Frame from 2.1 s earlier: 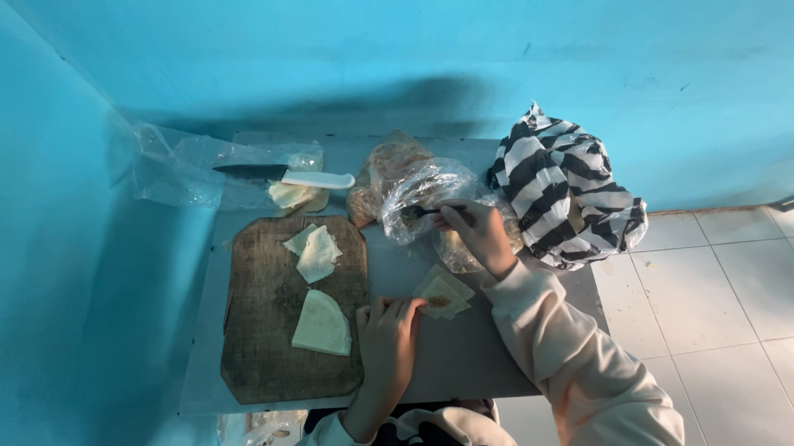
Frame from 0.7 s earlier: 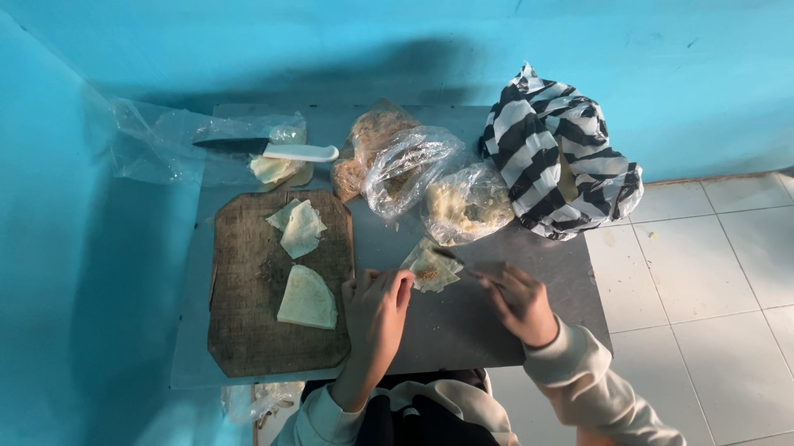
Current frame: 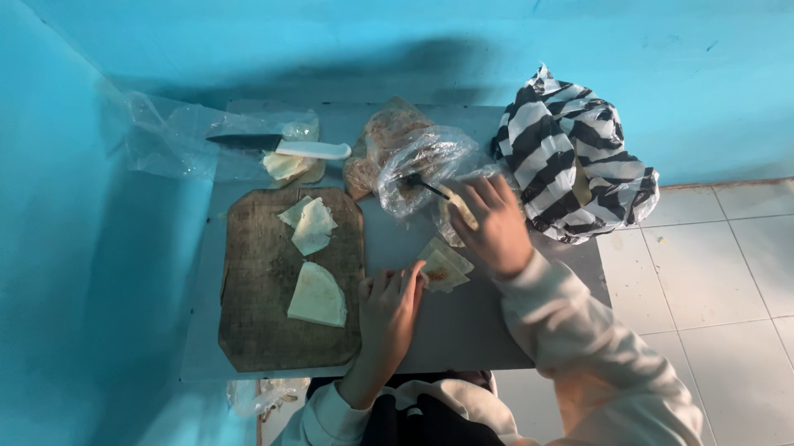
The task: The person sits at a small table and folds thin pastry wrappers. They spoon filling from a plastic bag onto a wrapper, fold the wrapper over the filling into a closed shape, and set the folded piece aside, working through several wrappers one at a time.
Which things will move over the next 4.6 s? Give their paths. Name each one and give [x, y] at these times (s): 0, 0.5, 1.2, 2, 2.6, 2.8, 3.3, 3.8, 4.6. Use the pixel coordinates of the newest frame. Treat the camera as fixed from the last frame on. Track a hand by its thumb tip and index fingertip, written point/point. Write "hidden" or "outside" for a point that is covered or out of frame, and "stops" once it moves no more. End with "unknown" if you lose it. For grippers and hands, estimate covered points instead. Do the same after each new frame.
left hand: [422, 282]/[421, 262] [423, 287]/[422, 278] [426, 292]/[433, 277] [434, 294]/[434, 280] [429, 294]/[431, 282] [430, 293]/[431, 282] [433, 296]/[430, 283] [431, 301]/[429, 286] [428, 306]/[432, 284]
right hand: [452, 210]/[448, 186] [472, 293]/[474, 277] [466, 288]/[468, 275] [454, 298]/[452, 280] [455, 298]/[450, 283] [454, 297]/[453, 283] [453, 296]/[448, 280] [450, 297]/[452, 278] [455, 294]/[458, 280]

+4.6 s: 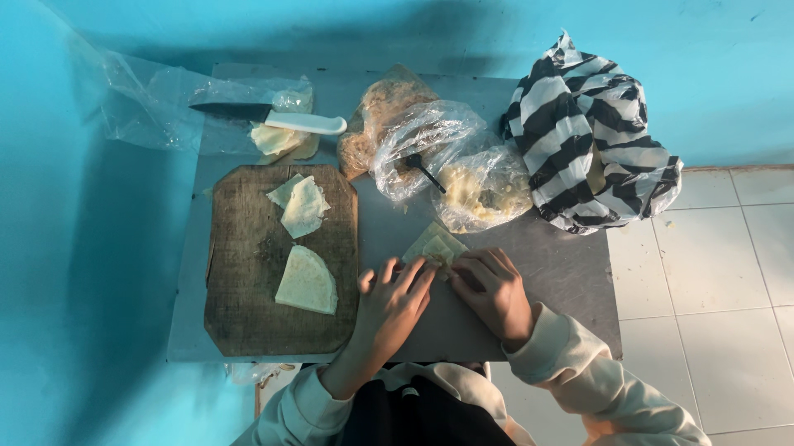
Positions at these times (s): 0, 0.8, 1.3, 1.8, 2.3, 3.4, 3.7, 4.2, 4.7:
left hand: [426, 287]/[431, 266] [425, 288]/[433, 266] [422, 288]/[432, 267] [425, 270]/[424, 264] [422, 266]/[422, 261] [422, 254]/[413, 251] stops
right hand: [454, 277]/[458, 263] [454, 284]/[448, 271] [467, 289]/[448, 270] [450, 267]/[448, 255] [445, 273]/[440, 257] [443, 253]/[439, 243] [444, 257]/[437, 248] [443, 262]/[439, 253] [442, 253]/[438, 242]

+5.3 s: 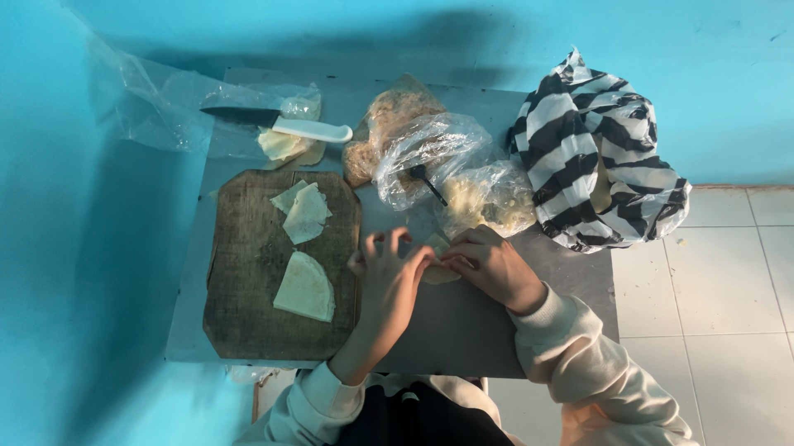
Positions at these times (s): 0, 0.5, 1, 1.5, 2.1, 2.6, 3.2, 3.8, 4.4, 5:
thin pastry wrapper with ragged edge: [438, 256] [439, 256] [439, 256] [437, 255] [438, 251] [436, 249] [438, 244] [438, 237] [455, 235] hidden
left hand: [427, 265]/[427, 257] [432, 263]/[430, 252] [433, 259]/[422, 255] [427, 266]/[429, 247] [431, 260]/[429, 241] [425, 257]/[429, 240] [432, 258]/[429, 231] [431, 255]/[427, 238] [436, 251]/[432, 238] [475, 307]/[486, 295]
right hand: [448, 265]/[445, 256] [449, 263]/[446, 253] [448, 261]/[446, 250] [447, 262]/[442, 250] [447, 265]/[444, 249] [454, 264]/[440, 246] [451, 257]/[443, 239] [452, 247]/[441, 230] [472, 246]/[468, 228] [504, 401]/[492, 392]

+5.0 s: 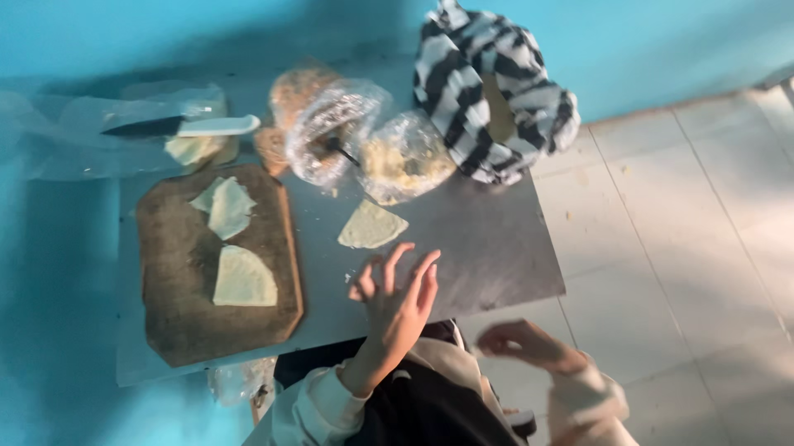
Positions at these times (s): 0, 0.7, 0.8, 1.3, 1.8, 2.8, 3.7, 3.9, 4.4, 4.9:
small black spoon: [342, 151] [342, 151] [342, 151] [342, 151] [342, 151] [342, 146] [350, 117] [353, 117] [359, 117] [409, 197]
left hand: [429, 266]/[434, 250] [417, 276]/[407, 251] [418, 275]/[407, 249] [395, 274]/[384, 253] [364, 230]/[341, 227] [378, 249]/[374, 227] [392, 250]/[387, 232] [386, 250]/[387, 233] [378, 248]/[382, 233] [372, 243]/[369, 239]
right hand: [483, 351]/[472, 346] [430, 266]/[424, 262] [430, 268]/[425, 263] [446, 345]/[440, 341] [586, 421]/[560, 418] [381, 177]/[362, 152] [357, 105]/[365, 105] [356, 103]/[366, 99] [382, 108]/[377, 106] [453, 187]/[444, 188]

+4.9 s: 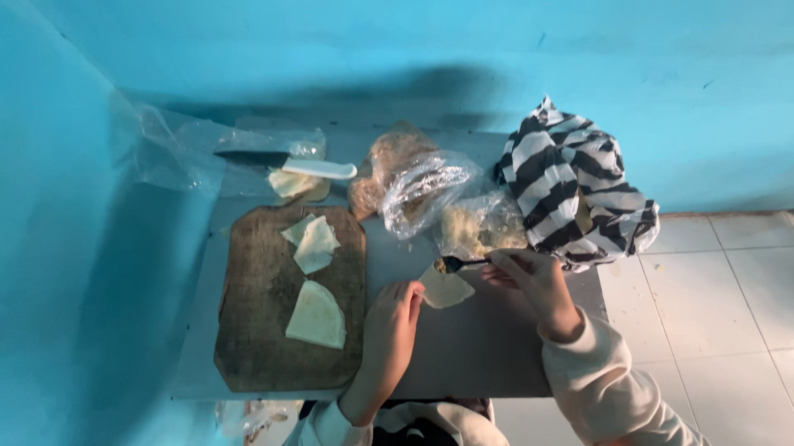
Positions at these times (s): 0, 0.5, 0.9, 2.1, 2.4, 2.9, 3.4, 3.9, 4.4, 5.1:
small black spoon: [466, 263] [462, 288] [462, 297] [460, 299] [469, 264] [430, 199] [434, 195] [454, 213] [467, 282] [462, 285]
left hand: [418, 299]/[417, 295] [422, 298]/[420, 291] [423, 300]/[419, 291] [420, 303]/[419, 286] [421, 305]/[422, 288] [425, 307]/[429, 294] [428, 307]/[430, 294] [426, 304]/[426, 296] [421, 302]/[420, 289] [423, 302]/[418, 279]
right hand: [502, 258]/[492, 257] [487, 303]/[484, 292] [488, 325]/[479, 309] [487, 317]/[484, 305] [499, 285]/[496, 274] [441, 206]/[439, 192] [441, 197]/[440, 183] [481, 209]/[474, 206] [496, 287]/[488, 278] [490, 300]/[488, 288]

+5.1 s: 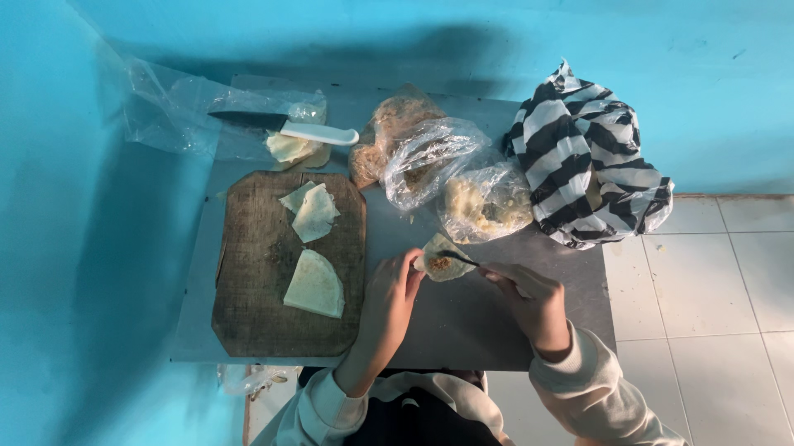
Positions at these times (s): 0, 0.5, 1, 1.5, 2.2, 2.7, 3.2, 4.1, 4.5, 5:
small black spoon: [463, 259] [423, 184] stops
left hand: [423, 275]/[419, 251] [422, 274]/[420, 248] [426, 278]/[427, 264] [427, 273]/[426, 256] [422, 274]/[427, 260] [420, 285]/[432, 262] [422, 287]/[434, 262] [425, 284]/[433, 266] [435, 288]/[431, 270] [426, 274]/[429, 259]
right hand: [491, 275]/[489, 263] [428, 203]/[426, 175] [481, 256]/[482, 247] [471, 274]/[476, 259] [467, 264]/[465, 248] [459, 273]/[453, 257] [463, 282]/[449, 260] [475, 290]/[453, 272] [460, 279]/[450, 262] [454, 281]/[442, 264]

